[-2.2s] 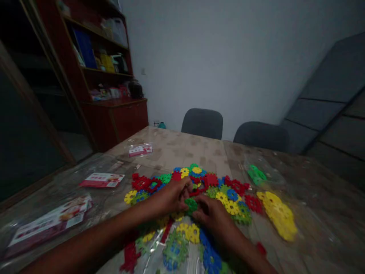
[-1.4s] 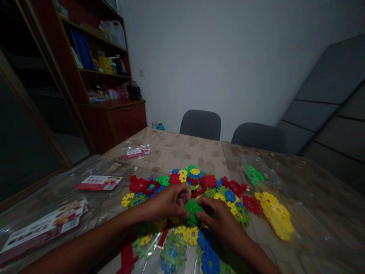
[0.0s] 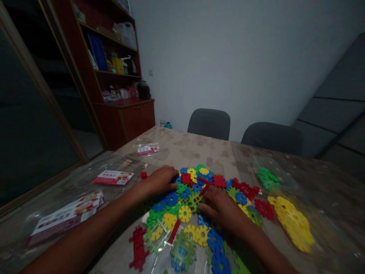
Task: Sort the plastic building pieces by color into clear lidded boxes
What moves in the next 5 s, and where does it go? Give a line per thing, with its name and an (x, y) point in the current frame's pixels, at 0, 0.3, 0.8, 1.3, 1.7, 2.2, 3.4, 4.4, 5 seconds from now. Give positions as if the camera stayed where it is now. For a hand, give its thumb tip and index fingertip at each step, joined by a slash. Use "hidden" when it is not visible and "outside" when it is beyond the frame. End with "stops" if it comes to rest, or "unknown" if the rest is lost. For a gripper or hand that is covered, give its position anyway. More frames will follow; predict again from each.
bunch of green plastic gears: hidden hidden (170, 175) (173, 179) (170, 179) (171, 180) (181, 187) (197, 208) (190, 219)
left hand: (175, 187)/(178, 180) (177, 194)/(182, 184) (166, 178)/(166, 179) (171, 184)/(174, 182) (166, 183)/(164, 182) (165, 186)/(171, 180) (181, 194)/(184, 192) (187, 212)/(192, 200) (179, 217)/(183, 211)
right hand: (201, 205)/(204, 208) (209, 169)/(209, 176) (199, 171)/(200, 166) (200, 171)/(200, 166) (195, 171)/(195, 167) (191, 170)/(192, 166) (193, 178)/(193, 173) (204, 209)/(196, 202) (197, 224)/(191, 215)

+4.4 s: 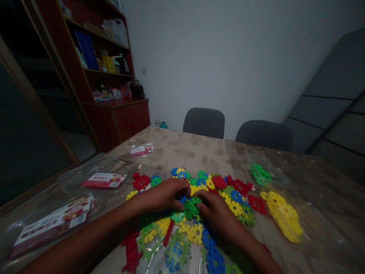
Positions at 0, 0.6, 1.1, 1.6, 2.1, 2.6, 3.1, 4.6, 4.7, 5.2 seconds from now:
bunch of green plastic gears: (191, 207) (184, 218) (194, 214) (238, 165) (260, 172) stops
left hand: (182, 211)/(186, 199) (174, 217)/(177, 211) (181, 211)/(182, 207) (186, 196)/(189, 194) (186, 216)/(188, 215) outside/(204, 257) unknown
right hand: (198, 208)/(191, 202) (192, 223)/(186, 214) (194, 220)/(193, 214) (237, 166)/(238, 165) (259, 166)/(254, 165) unknown

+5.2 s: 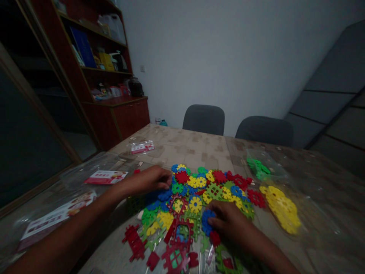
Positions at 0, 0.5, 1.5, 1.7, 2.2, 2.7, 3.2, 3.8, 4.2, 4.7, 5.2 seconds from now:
bunch of blue plastic gears: (165, 194) (167, 191) (186, 193) (189, 196) (197, 208) (213, 199) (330, 181) (284, 175) stops
blue plastic gear: hidden hidden hidden hidden hidden (209, 231) (209, 231) (209, 231) (209, 231) (206, 223) (210, 210)
bunch of blue plastic gears: hidden hidden hidden hidden hidden hidden hidden (151, 202) (151, 202) (156, 207) (160, 205)
left hand: (165, 188)/(164, 188) (160, 199)/(166, 189) (183, 196)/(186, 195) (186, 201)/(185, 196) (190, 213)/(187, 203) (187, 205)/(189, 199) (158, 188)/(164, 181) (146, 192)/(155, 184) (150, 191)/(162, 185) (148, 208)/(160, 195) (147, 213)/(164, 196)
right hand: (212, 216)/(209, 216) (212, 231)/(207, 218) (213, 238)/(206, 222) (215, 235)/(208, 223) (202, 215)/(197, 205) (216, 198)/(212, 199) (326, 176)/(324, 180) (301, 156)/(300, 158) (260, 174)/(252, 174) (211, 236)/(201, 214) (211, 219)/(207, 216)

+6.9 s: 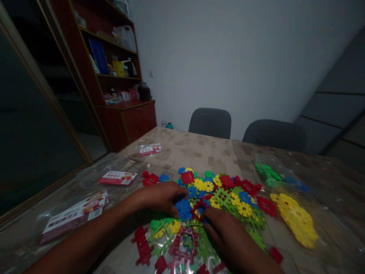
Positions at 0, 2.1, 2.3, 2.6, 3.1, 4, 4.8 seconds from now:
bunch of blue plastic gears: (184, 209) (296, 180) stops
bunch of blue plastic gears: hidden hidden hidden hidden (204, 209) (242, 199) (238, 196)
left hand: (175, 216)/(180, 206) (190, 186)/(191, 187) (181, 186)/(185, 184) (185, 206)/(197, 190) (185, 201)/(195, 196) (180, 210)/(192, 200) (173, 197)/(183, 196)

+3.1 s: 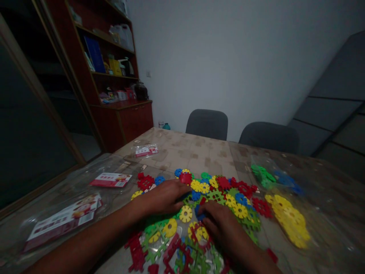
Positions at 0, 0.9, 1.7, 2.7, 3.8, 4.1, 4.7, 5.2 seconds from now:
bunch of blue plastic gears: (200, 212) (238, 201) (234, 198) (195, 194) (196, 194) (193, 199) (198, 199) (287, 166)
left hand: (181, 204)/(191, 198) (176, 213)/(188, 202) (168, 199)/(179, 198) (169, 200)/(169, 196) (170, 202)/(167, 196) (190, 197)/(180, 191) (196, 196)/(184, 197) (187, 188)/(188, 188)
right hand: (207, 220)/(199, 220) (238, 202)/(238, 200) (231, 198)/(232, 200) (196, 198)/(192, 196) (196, 198)/(194, 197) (192, 196)/(191, 200) (196, 196)/(196, 197) (279, 158)/(281, 163)

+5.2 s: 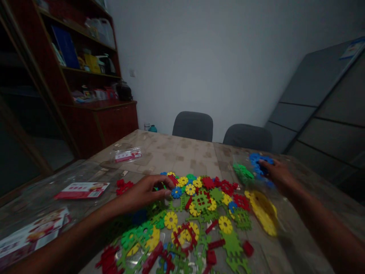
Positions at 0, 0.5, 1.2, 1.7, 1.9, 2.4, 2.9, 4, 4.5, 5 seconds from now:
bunch of blue plastic gears: (261, 164) (260, 176) stops
small stack of blue plastic gears: hidden (175, 194) (175, 194) (174, 199) (192, 182) (193, 185) (190, 194) (198, 196) (201, 190) (190, 192)
small stack of blue plastic gears: hidden (163, 176) (163, 176) (164, 177) (164, 177) (160, 186) (158, 195) (154, 193) (159, 189) (169, 192)
left hand: (171, 192)/(172, 192) (149, 186)/(153, 183) (160, 193)/(165, 186) (158, 194)/(160, 189) (160, 192)/(159, 190) (161, 195)/(159, 191) (157, 199)/(158, 192) (151, 199)/(152, 192) (155, 196)/(157, 191) (171, 197)/(171, 191)

